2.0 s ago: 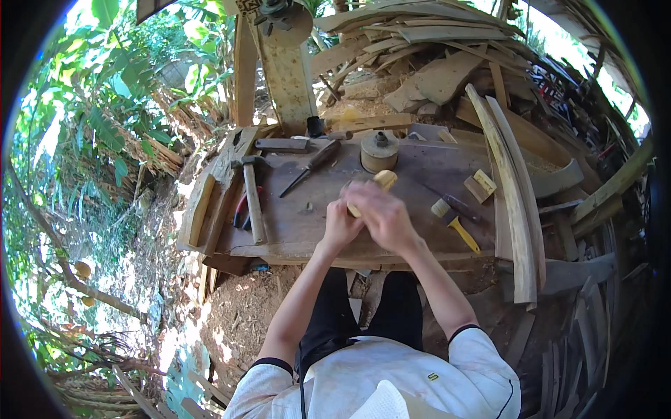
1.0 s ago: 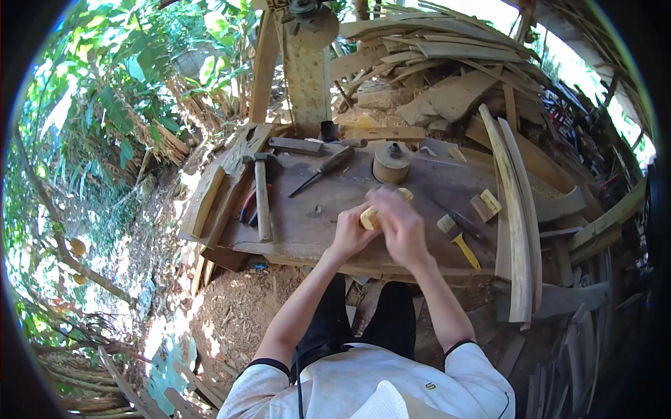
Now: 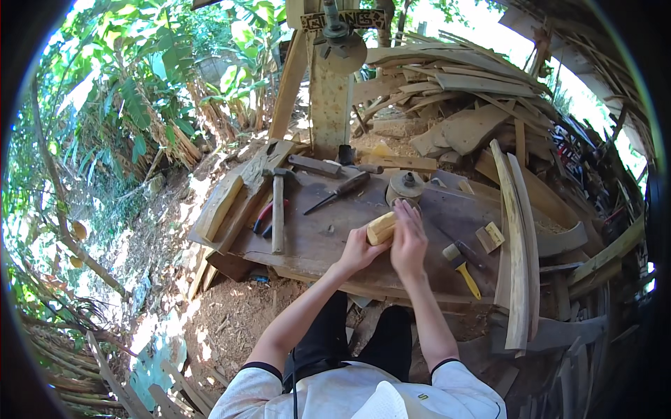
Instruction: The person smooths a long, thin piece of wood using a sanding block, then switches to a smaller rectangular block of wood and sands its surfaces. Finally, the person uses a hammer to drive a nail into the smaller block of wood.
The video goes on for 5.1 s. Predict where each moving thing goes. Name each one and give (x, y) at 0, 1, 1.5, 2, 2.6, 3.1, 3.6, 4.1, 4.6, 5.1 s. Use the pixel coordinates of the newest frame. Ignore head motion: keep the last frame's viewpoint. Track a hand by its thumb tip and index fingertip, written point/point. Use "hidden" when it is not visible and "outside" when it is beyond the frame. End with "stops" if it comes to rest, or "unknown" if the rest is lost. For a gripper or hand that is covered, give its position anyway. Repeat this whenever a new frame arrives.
short rectangular wooden block: (385, 226) (391, 244) (386, 248) (376, 245) (392, 260) (362, 259) (378, 247) (380, 242) (365, 261) (371, 260)
round sandpaper disc: (411, 204) hidden hidden (396, 226) (425, 250) (387, 251) (368, 242) (368, 252) (367, 262) (402, 236)
left hand: (383, 244)/(381, 231) (393, 252)/(392, 233) (393, 257)/(392, 235) (384, 255)/(383, 232) (396, 281)/(397, 244) (366, 273)/(361, 247) (369, 264)/(361, 249) (371, 263)/(363, 248) (375, 269)/(369, 249) (374, 269)/(369, 249)
right hand: (384, 231)/(379, 218) (397, 229)/(391, 219) (395, 239)/(389, 232) (400, 237)/(394, 226) (431, 260)/(420, 250) (396, 259)/(389, 245) (373, 258)/(371, 243) (372, 254)/(368, 241) (376, 261)/(374, 250) (383, 255)/(380, 242)

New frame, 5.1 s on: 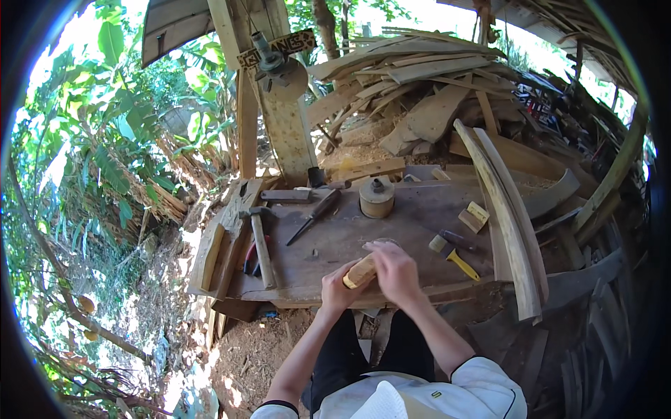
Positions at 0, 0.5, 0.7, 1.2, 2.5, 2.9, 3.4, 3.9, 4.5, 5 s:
short rectangular wooden block: (362, 271) (365, 267) (358, 269) (369, 258) (373, 271) (366, 263) (367, 268) (348, 253) (347, 267) (361, 245)
round sandpaper disc: (383, 242) (389, 240) (363, 257) (353, 261) (393, 247) (394, 239) (381, 243) (343, 249) hidden hidden
right hand: (369, 264)/(363, 254) (375, 267)/(369, 257) (372, 266)/(366, 258) (363, 271)/(356, 261) (403, 251)/(390, 248) (405, 251)/(395, 239) (382, 256)/(374, 244) (353, 262)/(344, 252) (354, 253)/(344, 236) (347, 264)/(335, 251)

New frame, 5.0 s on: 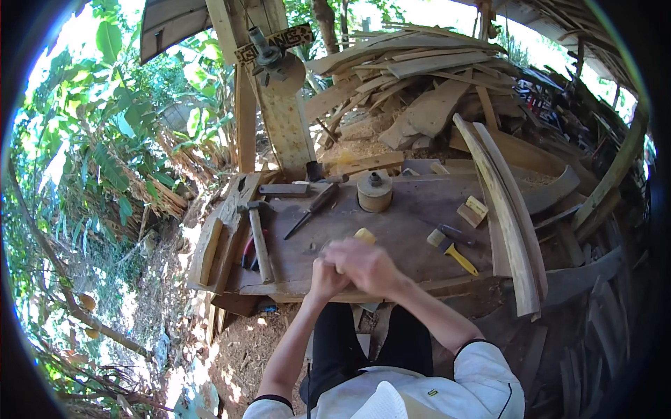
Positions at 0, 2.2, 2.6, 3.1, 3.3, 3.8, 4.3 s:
short rectangular wooden block: (362, 239) (338, 255) (356, 255) (361, 258) (354, 257) (357, 264) (352, 265)
round sandpaper disc: hidden (357, 230) (374, 234) (378, 238) (376, 231) (369, 235) (366, 236)
right hand: (347, 258)/(335, 245) (375, 231)/(363, 231) (380, 237)/(368, 238) (387, 239)/(373, 240) (388, 238)/(373, 240) (385, 235)/(371, 239) (381, 238)/(372, 244)

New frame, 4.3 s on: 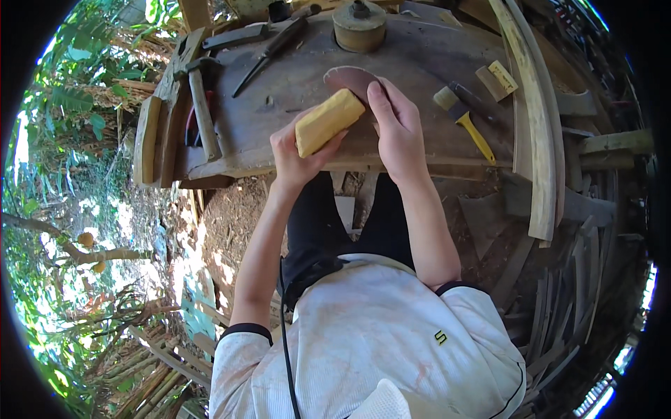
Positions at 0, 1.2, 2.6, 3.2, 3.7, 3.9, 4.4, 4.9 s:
short rectangular wooden block: (329, 122) (332, 124) (376, 114) (389, 96) (389, 96) (385, 98) (405, 75) (405, 75)
round sandpaper disc: (351, 82) (367, 90) (464, 77) stops
long wooden block: (147, 139) (147, 139) (147, 139) (150, 133) (169, 123) (239, 142) (296, 155) (316, 145)
left hand: (346, 133)/(328, 106) (342, 131)/(324, 105) (348, 157)/(337, 106) (160, 149)/(138, 155) (182, 149)/(155, 148) (245, 165)/(216, 149) (289, 166)/(267, 141) (277, 116)/(269, 101)
right hand: (372, 87)/(359, 94) (380, 101)/(357, 111) (407, 101)/(403, 95) (422, 90)/(427, 92) (412, 90)/(425, 83) (391, 103)/(416, 76) (405, 96)/(414, 72) (405, 94)/(416, 75)

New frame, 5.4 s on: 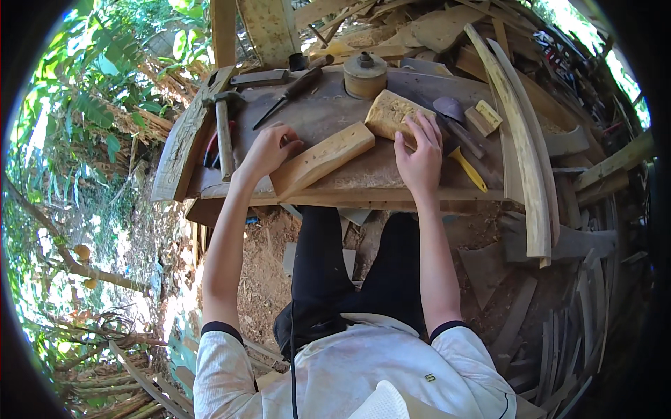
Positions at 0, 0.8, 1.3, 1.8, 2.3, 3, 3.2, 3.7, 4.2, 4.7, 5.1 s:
long wooden block: (323, 159) (323, 159) (323, 159) (323, 159) (323, 159) (323, 159) (323, 159) (323, 159) (323, 159) (319, 151) (306, 155)
claw hammer with wooden handle: (223, 133) (223, 133) (223, 133) (226, 130) (219, 125) (321, 126) (400, 175) (415, 159) stops
left hand: (300, 143)/(295, 140) (328, 153)/(327, 149) (258, 125)/(256, 124) (242, 152)/(236, 159) (232, 140)/(231, 150) (306, 231)/(305, 235) (355, 261)/(352, 258) (311, 153)/(310, 155) (327, 127)/(323, 125) (326, 128)/(321, 119) (300, 125)/(300, 120)
right hand: (401, 134)/(410, 119) (465, 130)/(471, 122) (457, 143)/(463, 133) (458, 144)/(462, 136) (456, 144)/(460, 136) (375, 186)/(363, 157) (381, 175)/(374, 151) (408, 147)/(400, 136) (408, 145)/(398, 135) stops

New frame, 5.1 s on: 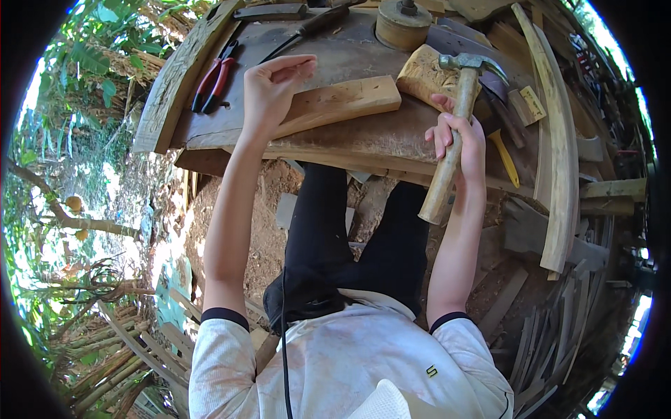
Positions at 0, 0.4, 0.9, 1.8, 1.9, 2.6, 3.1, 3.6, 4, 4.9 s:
claw hammer with wooden handle: (454, 132) (451, 128) (451, 131) (451, 134) (451, 135) (451, 135) (428, 130) (405, 113) (394, 112) (397, 111)
left hand: (314, 67)/(315, 61) (294, 70)/(295, 59) (325, 85)/(330, 76) (331, 86)/(334, 79) unknown
right hand: (449, 111)/(433, 96) (468, 103)/(431, 94) (464, 104)/(430, 98) (463, 105)/(430, 98) (464, 105)/(430, 98) (463, 104)/(429, 98) (432, 117)/(408, 108) (394, 106)/(396, 118) (386, 106)/(404, 124) (387, 106)/(401, 119)

